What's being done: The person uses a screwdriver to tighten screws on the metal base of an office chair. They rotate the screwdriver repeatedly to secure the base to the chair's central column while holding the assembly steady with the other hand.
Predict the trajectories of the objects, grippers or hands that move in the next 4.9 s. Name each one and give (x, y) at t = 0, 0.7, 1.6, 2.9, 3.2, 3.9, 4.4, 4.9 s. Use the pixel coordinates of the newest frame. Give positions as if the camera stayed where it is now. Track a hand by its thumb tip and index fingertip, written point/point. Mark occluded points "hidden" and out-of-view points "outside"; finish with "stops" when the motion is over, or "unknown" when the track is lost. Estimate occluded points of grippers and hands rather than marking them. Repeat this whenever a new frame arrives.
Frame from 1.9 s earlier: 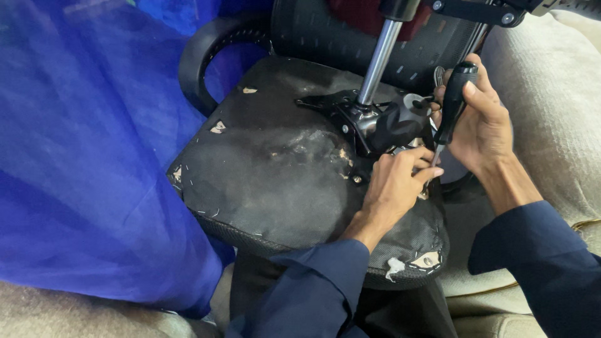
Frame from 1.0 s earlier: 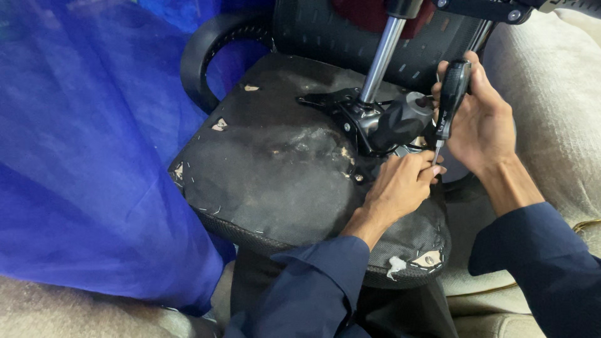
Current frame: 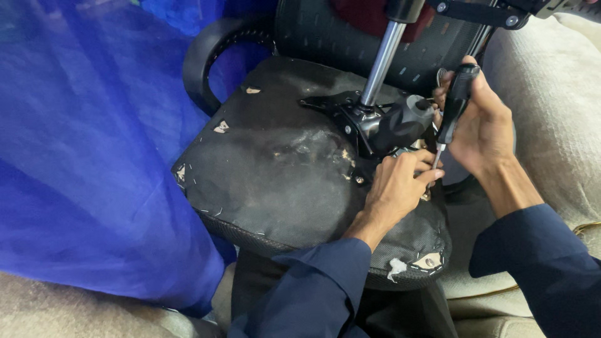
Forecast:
left hand: (443, 171)/(438, 162) (440, 167)/(439, 154) (436, 166)/(437, 158) (441, 168)/(435, 159) (436, 165)/(441, 157) (434, 163)/(441, 159) (438, 166)/(440, 167) (442, 167)/(437, 155)
right hand: (479, 74)/(466, 59) (472, 79)/(468, 63) (474, 79)/(469, 45) (468, 83)/(460, 52) (475, 76)/(468, 63) (473, 75)/(458, 62) (485, 74)/(473, 67) (472, 77)/(470, 65)

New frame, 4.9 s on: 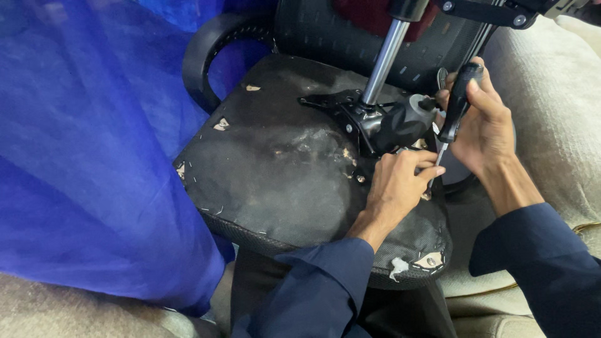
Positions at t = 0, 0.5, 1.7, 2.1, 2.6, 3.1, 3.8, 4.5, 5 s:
left hand: (443, 167)/(438, 155) (446, 169)/(439, 161) (446, 171)/(437, 166) (441, 165)/(439, 166) (443, 170)/(440, 163) (439, 163)/(434, 157) (433, 175)/(436, 161) (435, 170)/(440, 162) (441, 172)/(438, 160)
right hand: (474, 78)/(472, 65) (475, 82)/(459, 64) (470, 78)/(459, 64) (472, 75)/(455, 55) (471, 70)/(455, 48) (476, 69)/(471, 42) (474, 68)/(460, 46) (461, 73)/(464, 66) (468, 70)/(458, 55)

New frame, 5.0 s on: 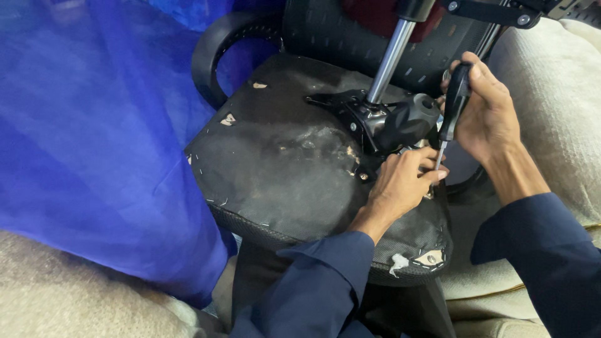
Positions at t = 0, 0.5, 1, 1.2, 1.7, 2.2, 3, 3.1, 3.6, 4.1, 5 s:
right hand: (474, 70)/(464, 56) (485, 65)/(471, 51) (482, 69)/(476, 59) (474, 79)/(475, 58) (476, 80)/(472, 60) (477, 77)/(473, 62) (478, 73)/(474, 64) (496, 66)/(479, 69) (486, 73)/(478, 73) (473, 80)/(470, 72) (478, 73)/(468, 50)

